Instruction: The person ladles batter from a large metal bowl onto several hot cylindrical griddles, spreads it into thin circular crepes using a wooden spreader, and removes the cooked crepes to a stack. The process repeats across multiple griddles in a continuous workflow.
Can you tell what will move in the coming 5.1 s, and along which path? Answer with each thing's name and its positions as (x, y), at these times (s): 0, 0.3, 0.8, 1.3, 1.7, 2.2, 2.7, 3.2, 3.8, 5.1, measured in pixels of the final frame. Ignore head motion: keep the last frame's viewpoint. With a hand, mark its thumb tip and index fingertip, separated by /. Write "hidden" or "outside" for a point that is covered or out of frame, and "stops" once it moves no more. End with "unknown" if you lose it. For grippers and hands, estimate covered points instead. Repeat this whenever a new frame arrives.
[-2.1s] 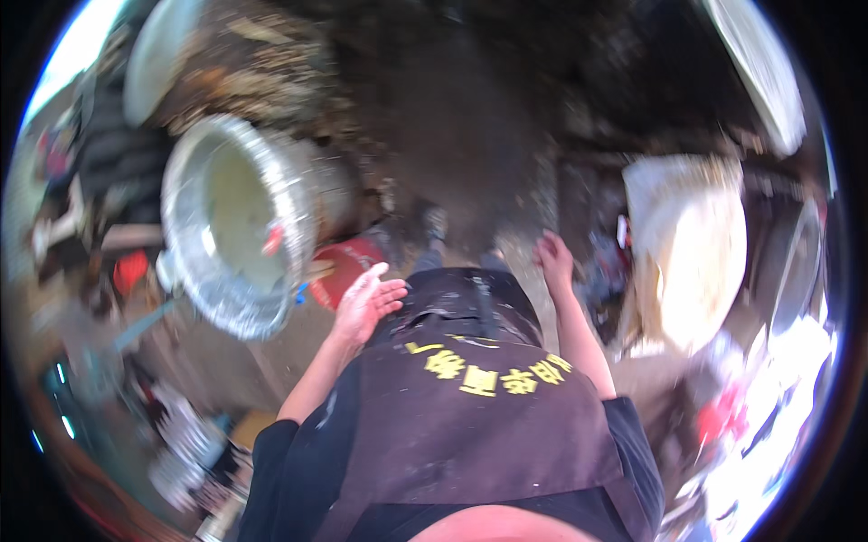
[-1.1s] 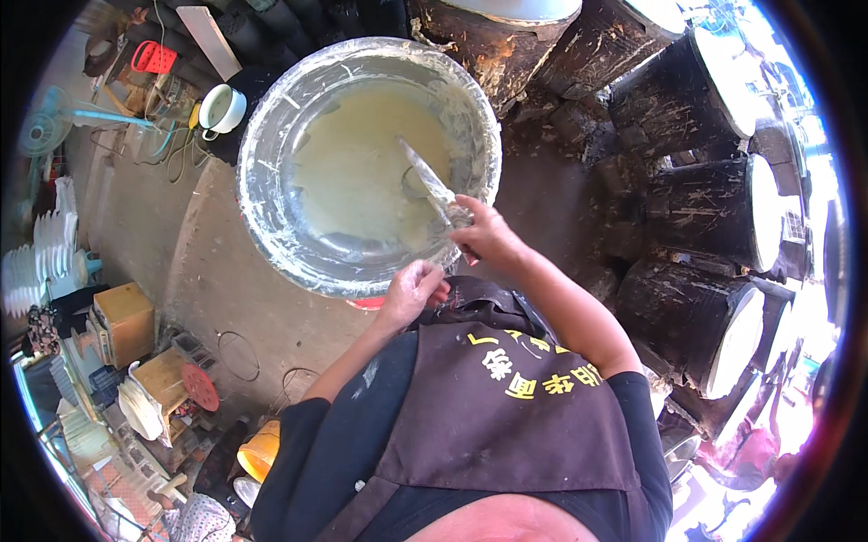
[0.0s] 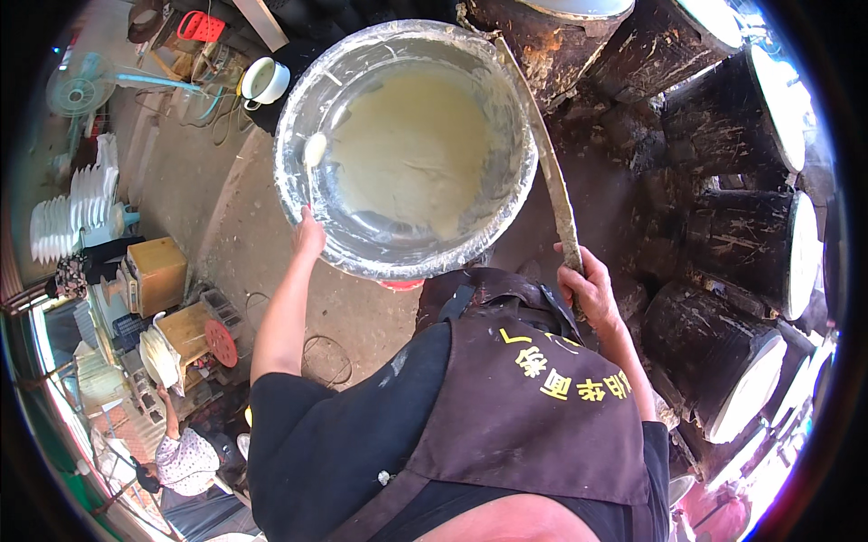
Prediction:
long-handled metal ladle: (309, 183) (402, 228) (433, 231) (442, 172) (457, 231) (352, 142) (424, 141) (553, 61) (703, 7) outside
flat wooden spreader stick: (548, 163) (542, 179) (549, 187) (543, 187) (543, 217) (598, 198) (555, 160) (648, 93) (757, 61) (714, 26)
left hand: (318, 224)/(307, 208) (397, 275)/(394, 258) (406, 282)/(408, 253) (400, 221)/(410, 191) (432, 280)/(448, 277) (377, 328)/(368, 269) (439, 230)/(438, 199) (559, 94)/(565, 75) (721, 24)/(715, 11) outside
right hand: (563, 272)/(557, 250) (557, 283)/(550, 262) (565, 281)/(560, 264) (568, 287)/(567, 265) (578, 312)/(579, 279) (616, 305)/(621, 261) (598, 240)/(581, 192) (672, 203)/(680, 168) (756, 115)/(761, 90) (721, 62)/(722, 49)

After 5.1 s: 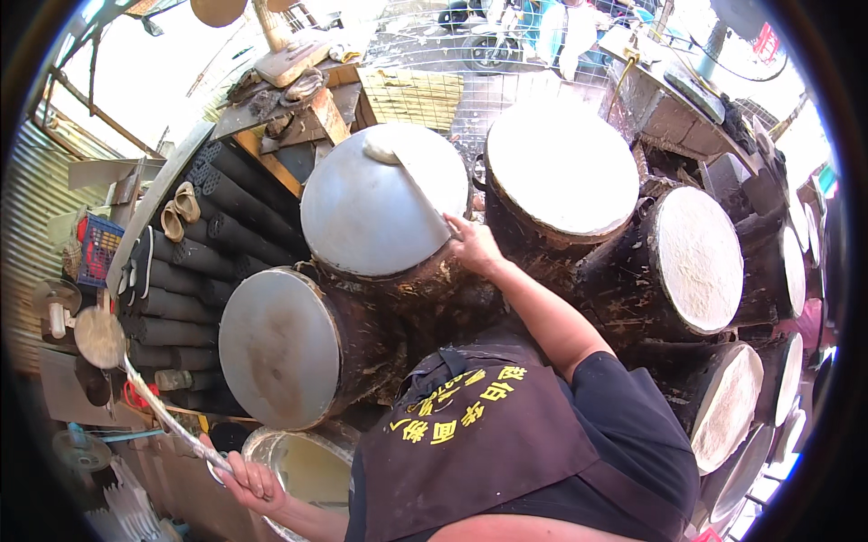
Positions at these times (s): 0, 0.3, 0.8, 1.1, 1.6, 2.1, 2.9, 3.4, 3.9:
long-handled metal ladle: (147, 394) (142, 456) (136, 464) (155, 489) (176, 487) (182, 510) outside outside outside
flat wooden spreader stick: (426, 198) (407, 190) (386, 178) (385, 177) (364, 188) (362, 183) (357, 202) (367, 182) (361, 181)
left hand: (215, 470)/(203, 437) (213, 507)/(211, 475) (214, 513)/(227, 505) (237, 529)/(264, 530) (257, 527)/(236, 498) outside/(243, 515) outside outside (305, 525)/(292, 502)
right hand: (461, 240)/(454, 213) (434, 231)/(421, 199) (428, 221)/(412, 196) (421, 215)/(406, 194) (410, 209)/(386, 197) (427, 191)/(398, 182) (428, 183)/(403, 185) (434, 170)/(413, 167) (425, 164)/(407, 166)

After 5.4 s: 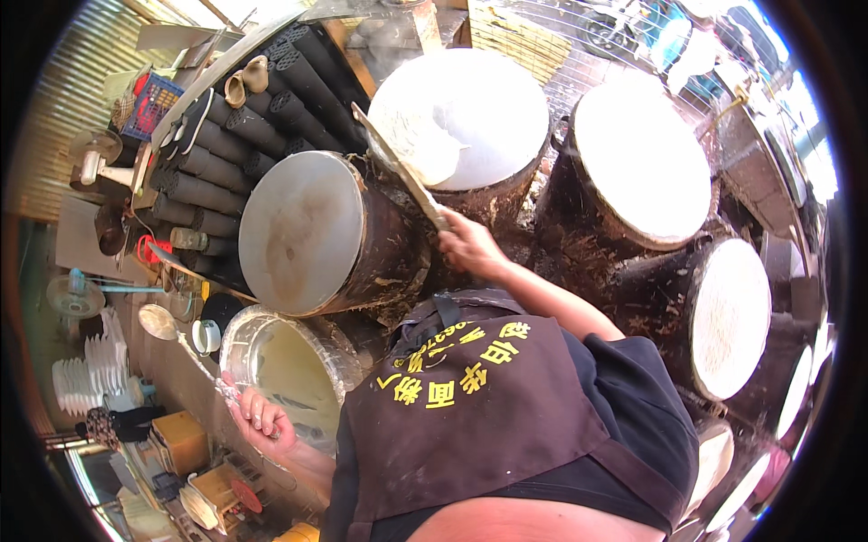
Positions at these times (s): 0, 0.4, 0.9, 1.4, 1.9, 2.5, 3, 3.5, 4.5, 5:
long-handled metal ladle: (193, 356) (171, 336) (168, 320) (176, 303) (191, 272) (236, 242) (366, 211) (350, 218) (373, 214) (407, 144)
flat wooden spreader stick: (404, 172) (477, 201) (467, 202) (492, 179) (507, 126) (541, 123) (494, 105) (477, 130) (510, 145) (520, 168)
left hand: (229, 405)/(227, 372) (204, 393)/(205, 361) (206, 386)/(205, 346) (219, 380)/(218, 340) (233, 366)/(234, 322) (273, 362)/(276, 318) (343, 370)/(362, 317) (338, 363)/(355, 314) (348, 293)/(370, 271) (415, 194)/(412, 184)
right hand: (442, 236)/(437, 211) (505, 267)/(505, 244) (515, 264)/(512, 242) (542, 236)/(539, 217) (544, 177)/(543, 160) (546, 194)/(551, 170) (514, 161)/(506, 132) (509, 171)/(496, 143) (562, 181)/(538, 156) (526, 239)/(534, 206)

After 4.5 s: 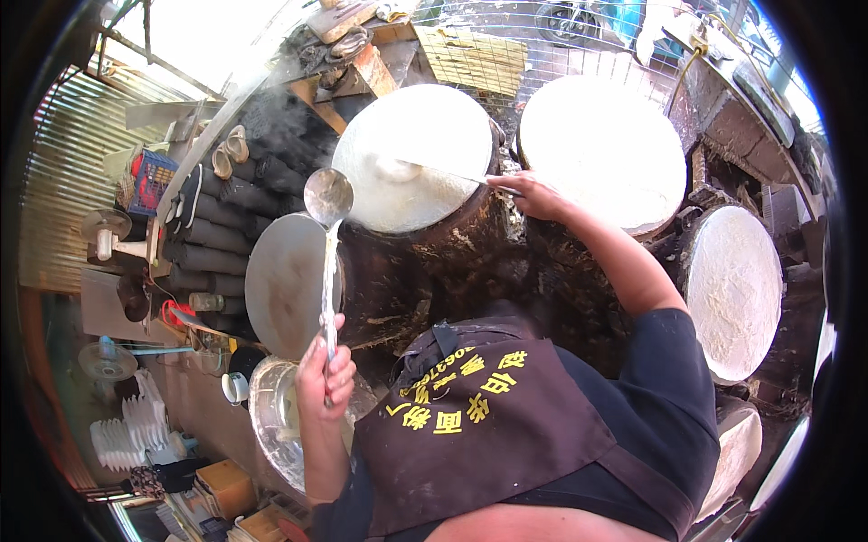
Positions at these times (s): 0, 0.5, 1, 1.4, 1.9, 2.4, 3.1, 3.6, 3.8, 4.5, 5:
long-handled metal ladle: (330, 271) (356, 200) (371, 215) (216, 279) (233, 437) (332, 456) (352, 452) (363, 455) (362, 464) (276, 486) (279, 461)
flat wooden spreader stick: (458, 175) (471, 194) (467, 204) (439, 200) (347, 271) (324, 364) (330, 380) (372, 417) (376, 427) (316, 457) (296, 402)
left hand: (318, 340)/(337, 318) (371, 243)/(369, 234) (352, 261)/(379, 240) (244, 383)/(253, 333) (271, 467)/(262, 456) (356, 481)/(342, 471) (356, 487)/(348, 471) (370, 490)/(374, 476) (374, 503)/(378, 487) (309, 511)/(299, 499) (304, 497)/(296, 482)
right hand: (517, 197)/(489, 178) (490, 262)/(493, 228) (496, 258)/(492, 224) (482, 239)/(463, 215) (409, 306)/(388, 284) (383, 405)/(362, 382) (390, 421)/(367, 401) (417, 435)/(397, 420) (423, 428)/(405, 417) (362, 451)/(346, 442) (355, 426)/(334, 407)

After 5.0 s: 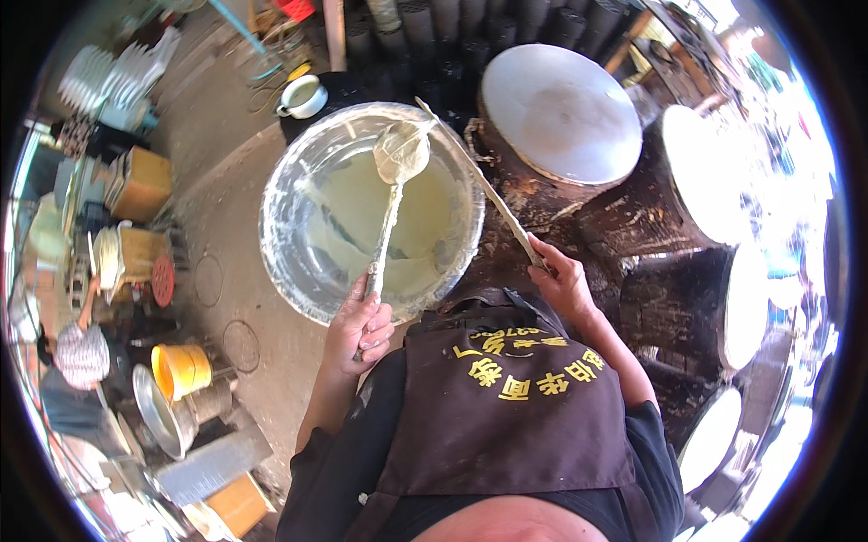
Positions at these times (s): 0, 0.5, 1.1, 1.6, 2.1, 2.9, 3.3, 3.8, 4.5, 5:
long-handled metal ladle: (389, 221) (568, 135) (596, 66) (542, 61) (341, 141) (355, 140) (334, 156) (322, 168) (349, 175) (367, 194)
flat wooden spreader stick: (484, 186) (621, 175) (634, 147) (621, 146) (593, 110) (574, 90) (564, 85) (543, 82) (552, 82) (543, 103)
left hand: (371, 297)/(372, 266) (535, 178)/(546, 167) (554, 103)/(561, 75) (519, 135)/(510, 113) (335, 247)/(344, 218) (342, 232)/(360, 213) (323, 251)/(341, 230) (325, 270)/(341, 244) (378, 279)/(383, 248) (401, 298)/(408, 267)
right hand: (533, 274)/(532, 237) (634, 273)/(646, 241) (636, 231)/(643, 202) (608, 208)/(618, 185) (595, 172)/(598, 145) (589, 145)/(582, 123) (584, 140)/(575, 117) (579, 139)/(569, 116) (594, 128)/(581, 106) (607, 131)/(592, 119)

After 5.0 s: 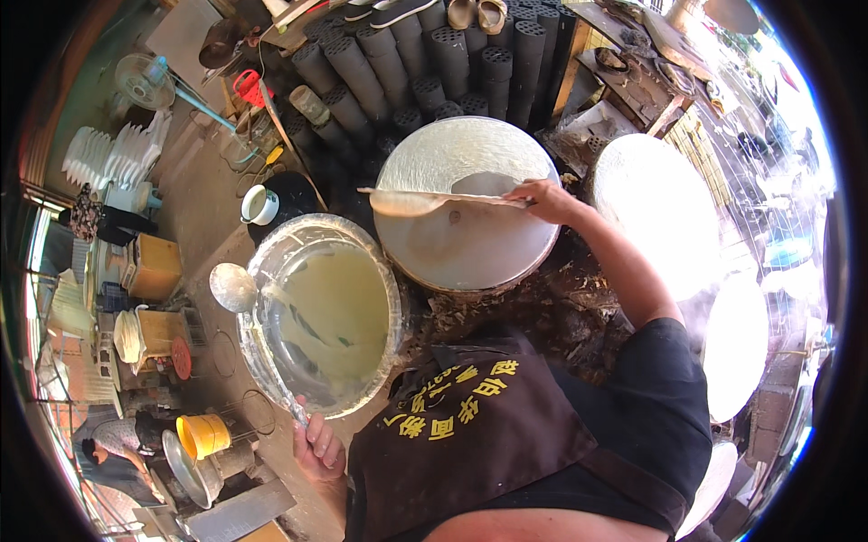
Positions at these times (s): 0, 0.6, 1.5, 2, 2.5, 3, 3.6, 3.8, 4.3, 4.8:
long-handled metal ladle: (263, 350) (273, 344) (288, 329) (240, 333) (258, 329) (293, 332) (308, 316) (318, 309) (342, 304) (354, 312)
flat wooden spreader stick: (445, 196) (450, 171) (545, 245) (441, 278) (499, 261) (513, 245) (511, 177) (510, 157) (512, 216) (549, 195)
left hand: (293, 423)/(302, 398) (302, 422)/(310, 398) (298, 406)/(314, 382) (247, 403)/(263, 381) (254, 397)/(274, 376) (286, 412)/(307, 386) (295, 414)/(318, 385) (299, 413)/(324, 383) (313, 403)/(342, 379) (320, 410)/(349, 387)
right hand: (525, 207)/(505, 198) (521, 178)/(510, 174) (592, 292)/(585, 274) (458, 337)/(461, 312) (507, 327)/(512, 304) (543, 302)/(540, 278) (563, 236)/(554, 212) (552, 206)/(537, 188) (532, 266)/(530, 233) (552, 263)/(552, 236)

